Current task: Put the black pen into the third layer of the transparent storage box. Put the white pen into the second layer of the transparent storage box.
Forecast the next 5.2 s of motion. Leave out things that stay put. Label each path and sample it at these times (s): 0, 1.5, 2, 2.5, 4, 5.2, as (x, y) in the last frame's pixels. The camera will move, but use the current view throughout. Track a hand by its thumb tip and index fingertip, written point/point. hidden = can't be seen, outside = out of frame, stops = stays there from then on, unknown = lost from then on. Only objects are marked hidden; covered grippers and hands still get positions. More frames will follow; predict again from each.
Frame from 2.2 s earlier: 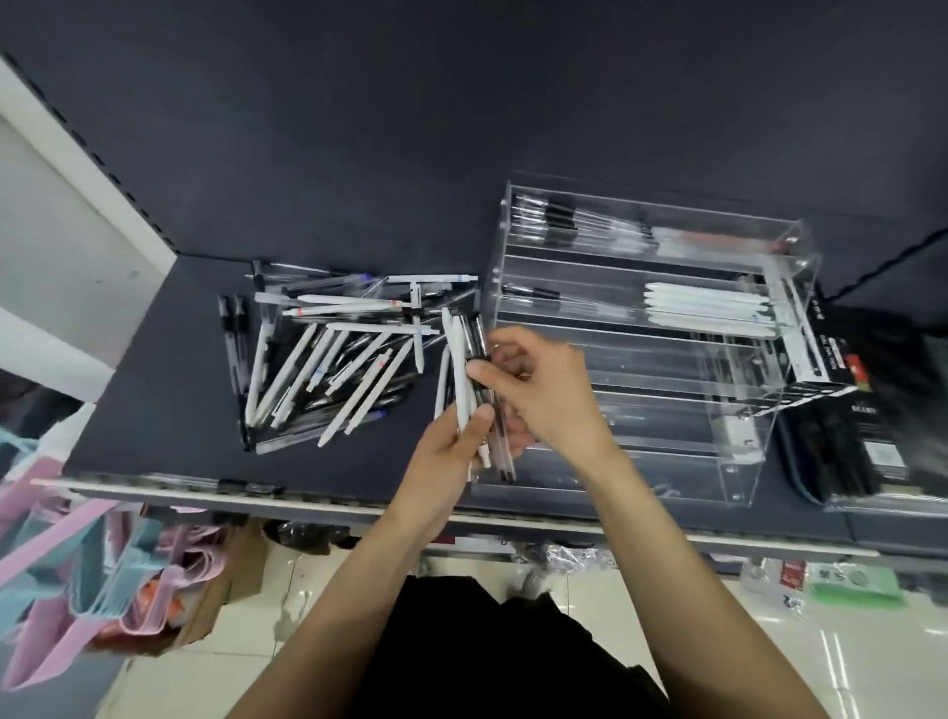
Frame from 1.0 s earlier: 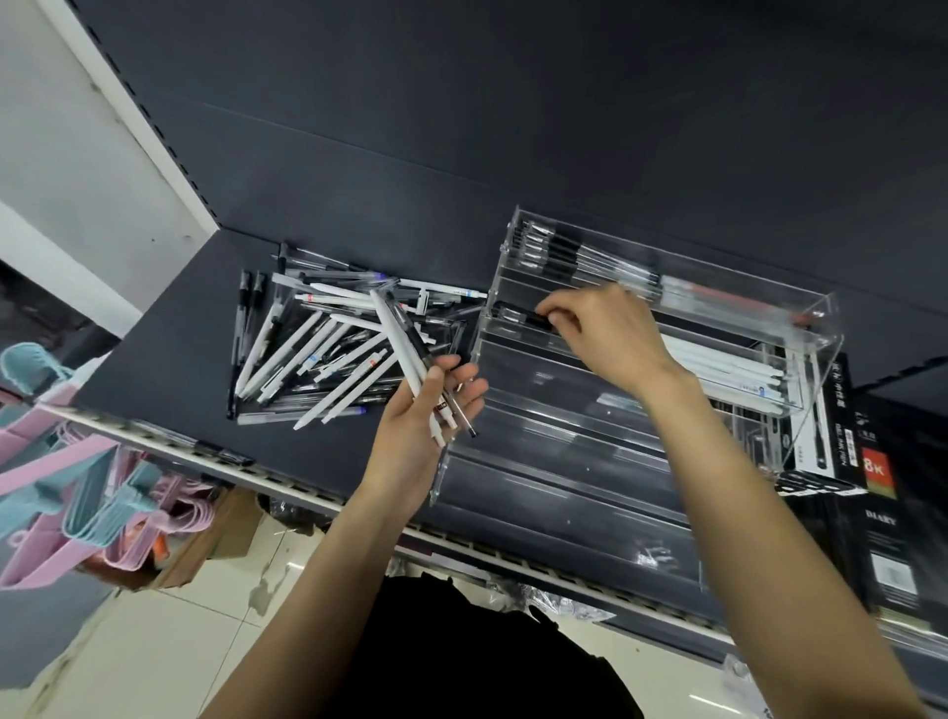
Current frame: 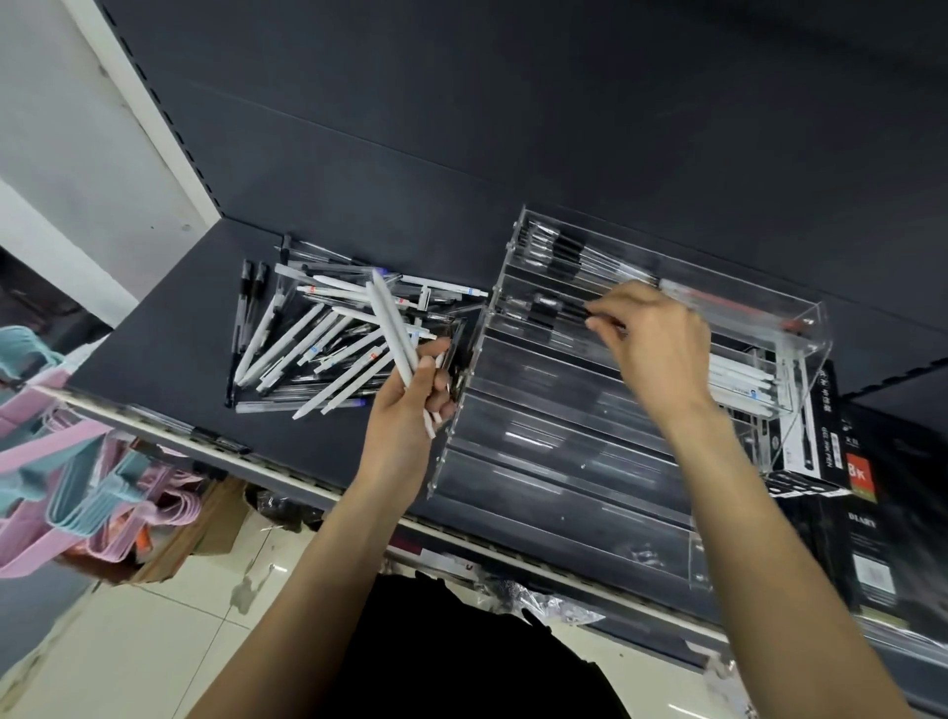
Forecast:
white retractable pen: (403, 341) (771, 356) (702, 355) hidden hidden hidden
white pen with blue label: (400, 357) (623, 404) (605, 412) (639, 389) hidden hidden
white pen with orange label: (421, 403) (421, 403) (421, 403) (421, 403) hidden (398, 383)
left hand: (429, 359)/(453, 345) (631, 410)/(658, 401) (623, 416)/(628, 392) (651, 392)/(650, 387) (551, 349)/(560, 341) (342, 401)/(340, 367)
right hand: (593, 317)/(590, 307) (770, 376)/(777, 366) (708, 352)/(705, 345) (739, 366)/(737, 363) (756, 404)/(743, 386) (410, 406)/(389, 379)

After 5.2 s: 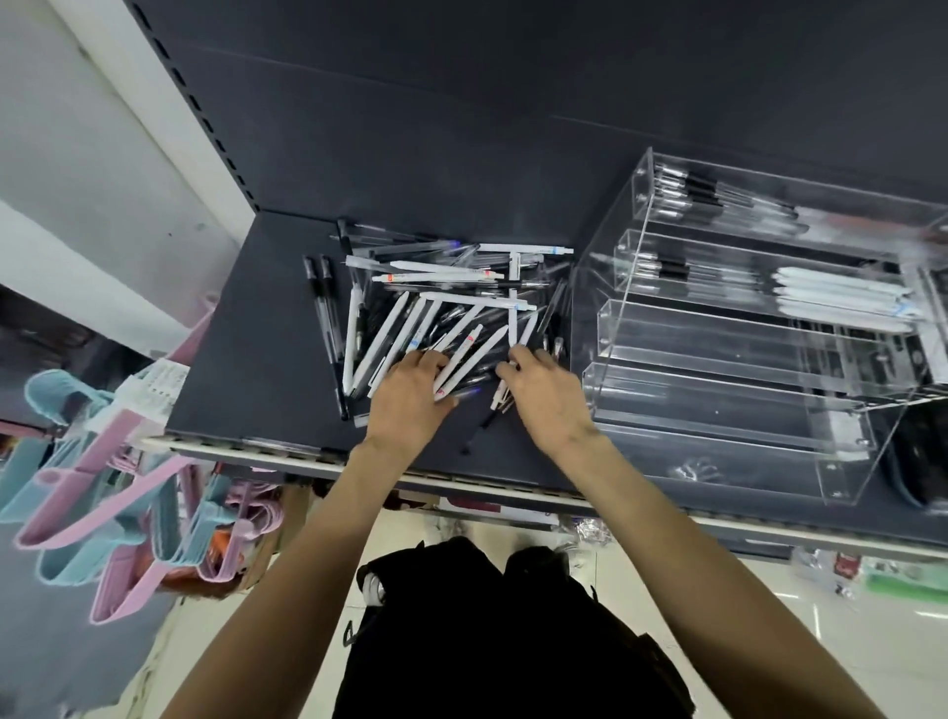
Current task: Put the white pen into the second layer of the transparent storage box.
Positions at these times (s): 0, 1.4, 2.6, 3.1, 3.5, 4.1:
white pen with orange label: (472, 362) (457, 324) (459, 391) (438, 374) (432, 378) (444, 314)
white pen with orange label: (458, 357) (448, 384) (448, 410) (427, 397) (419, 388) (419, 391)
black gel pen: hidden (471, 322) (512, 354) (462, 360) (439, 365) (436, 385)
white pen with orange label: (512, 363) hidden (513, 412) stops
left hand: (456, 392)/(441, 357) (463, 358)/(488, 359) (461, 399)/(490, 383) (444, 381)/(462, 355) (434, 396)/(445, 373) (436, 389)/(445, 378)
right hand: (534, 385)/(501, 361) (495, 389)/(474, 378) (510, 316)/(506, 315) (484, 384)/(467, 378) (447, 364)/(436, 332) (464, 365)/(483, 358)

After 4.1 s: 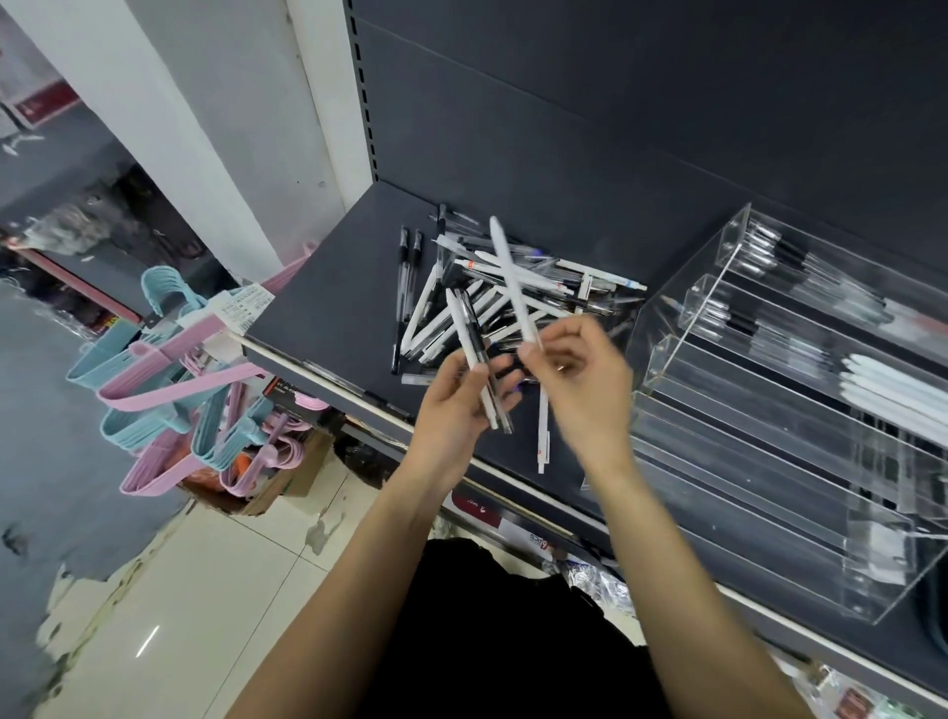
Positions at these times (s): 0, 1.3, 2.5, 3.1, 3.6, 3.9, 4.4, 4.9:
white pen with orange label: (515, 293) (692, 378) (790, 386) (902, 430) (881, 465) (858, 480) stops
white pen with orange label: (471, 357) (682, 382) (778, 393) (877, 431) (758, 406) (769, 427) (905, 420) (872, 465)
black gel pen: (486, 360) (874, 383) hidden hidden hidden hidden hidden hidden
left hand: (485, 364)/(495, 357) (705, 380)/(732, 370) (798, 395)/(839, 391) (913, 451)/(925, 428) (788, 415)/(783, 385) (791, 438)/(783, 416) (931, 430)/(911, 416) (860, 446)/(852, 433)
right hand: (518, 345)/(537, 342) (924, 419)/(917, 406) (810, 428)/(836, 392) (913, 476)/(913, 456) (922, 465)/(895, 464) (907, 474)/(887, 486) (935, 472)/(936, 449) (915, 476)/(897, 461)

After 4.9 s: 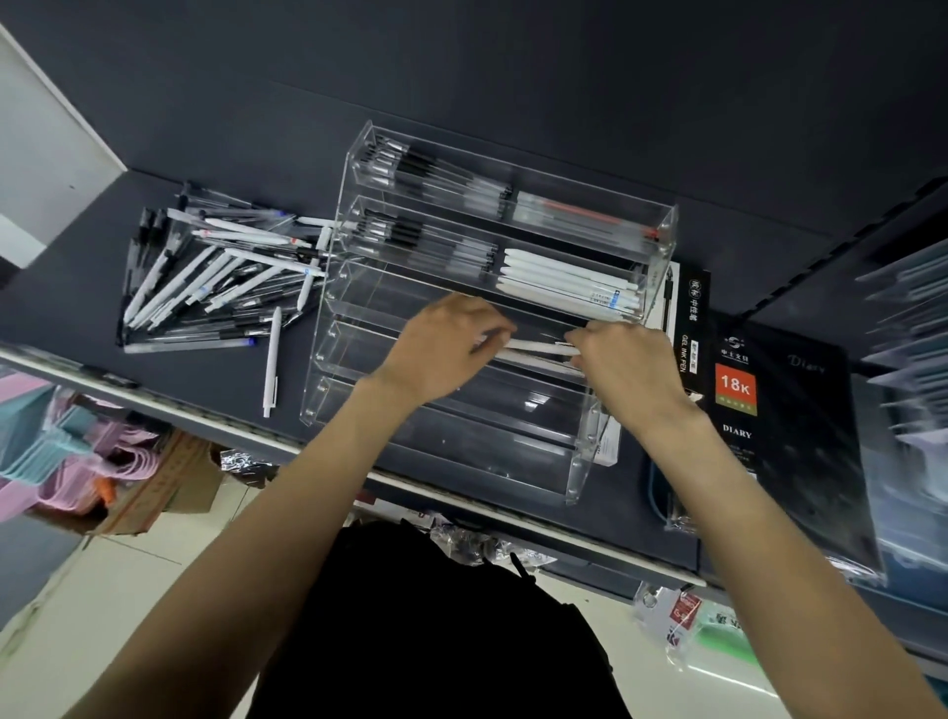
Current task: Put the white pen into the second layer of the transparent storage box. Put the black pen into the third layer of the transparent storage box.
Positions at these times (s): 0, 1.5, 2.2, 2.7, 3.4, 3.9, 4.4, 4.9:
white pen with orange label: (273, 362) (273, 362) (269, 355) (236, 317) (217, 325) (172, 307) (203, 314) (300, 279)
frosted pen with blue end: (190, 344) (190, 344) (227, 340) (198, 306) (208, 320) (237, 280) (220, 308) (303, 269)
black gel pen: hidden (188, 331) (230, 328) (186, 278) (189, 316) (137, 303) (174, 302) (268, 276)
left hand: (506, 329)/(514, 322) (152, 364)/(159, 337) (226, 337)/(224, 314) (201, 298)/(222, 294) (221, 323)/(234, 317) (174, 291)/(189, 292) (209, 303)/(231, 295) (301, 268)/(323, 258)
right hand: (586, 353)/(574, 343) (234, 376)/(237, 353) (255, 354)/(283, 327) (223, 328)/(244, 291) (205, 343)/(218, 307) (252, 306)/(256, 291) (197, 261)/(215, 282) (348, 312)/(351, 301)

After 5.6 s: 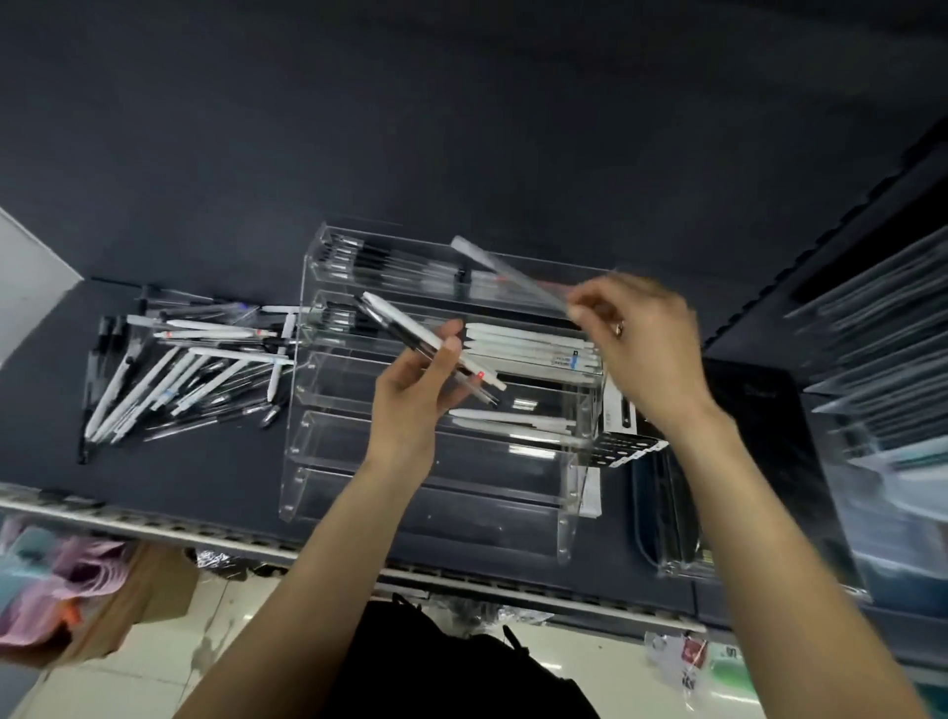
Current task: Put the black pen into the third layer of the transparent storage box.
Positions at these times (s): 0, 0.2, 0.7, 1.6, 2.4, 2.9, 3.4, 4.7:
white pen with orange label: (432, 340) (426, 335) (421, 338) (468, 367) (511, 408) (510, 406) (520, 406) (520, 406)
frosted pen with blue end: (515, 276) (537, 274) (527, 281) (538, 284) stops
black gel pen: (425, 353) (422, 347) (414, 350) (396, 392) (402, 427) (414, 426) (422, 417) hidden
left hand: (457, 343)/(466, 350) (451, 335)/(461, 349) (442, 337)/(454, 338) (422, 388)/(419, 364) (416, 424)/(401, 393) (426, 425)/(415, 394) (439, 424)/(430, 395) (130, 395)/(147, 377)
right hand: (570, 307)/(568, 302) (588, 271)/(584, 269) (567, 274)/(526, 268) (485, 393)/(482, 374) (566, 403)/(514, 383) (572, 419)/(529, 397) (449, 454)/(454, 433) (268, 357)/(262, 348)

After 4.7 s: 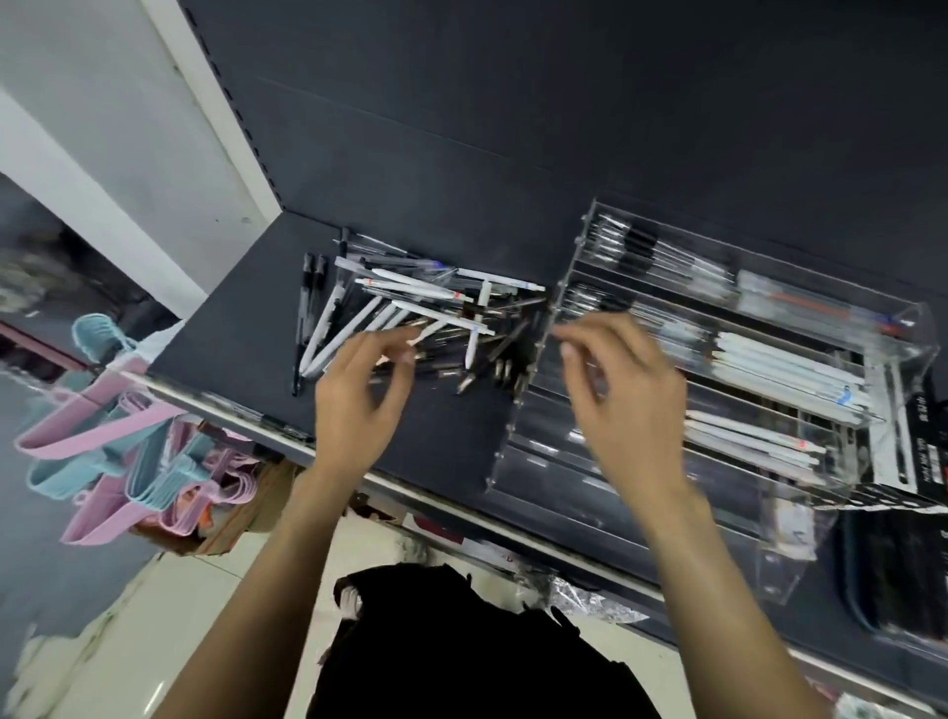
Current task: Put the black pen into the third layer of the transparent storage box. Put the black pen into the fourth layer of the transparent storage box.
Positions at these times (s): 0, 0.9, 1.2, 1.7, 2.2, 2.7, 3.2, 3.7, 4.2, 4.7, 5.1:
black gel pen: hidden hidden hidden hidden (403, 346) (411, 359) (423, 317) (403, 317) (378, 352) (488, 382) (608, 369)
bunch of black gel pens: hidden (367, 376) (367, 376) (391, 381) (383, 364) (389, 396) (380, 400) (360, 360) (362, 372) (457, 353) (541, 394)
left hand: (403, 350)/(416, 334) (291, 398)/(297, 390) (327, 340)/(328, 336) (394, 383)/(383, 354) (401, 366)/(397, 391) (413, 382)/(419, 406) (411, 394)/(449, 384) (378, 354)/(396, 333) (366, 346)/(391, 322) (468, 342)/(477, 334) (542, 365)/(573, 369)
right hand: (572, 342)/(558, 330) (396, 387)/(394, 355) (400, 379)/(395, 351) (407, 396)/(405, 374) (452, 343)/(465, 319) (410, 314)/(435, 274) (417, 286)/(424, 273) (429, 348)/(434, 345) (397, 388)/(403, 378) (502, 416)/(509, 407) (630, 433)/(636, 421)

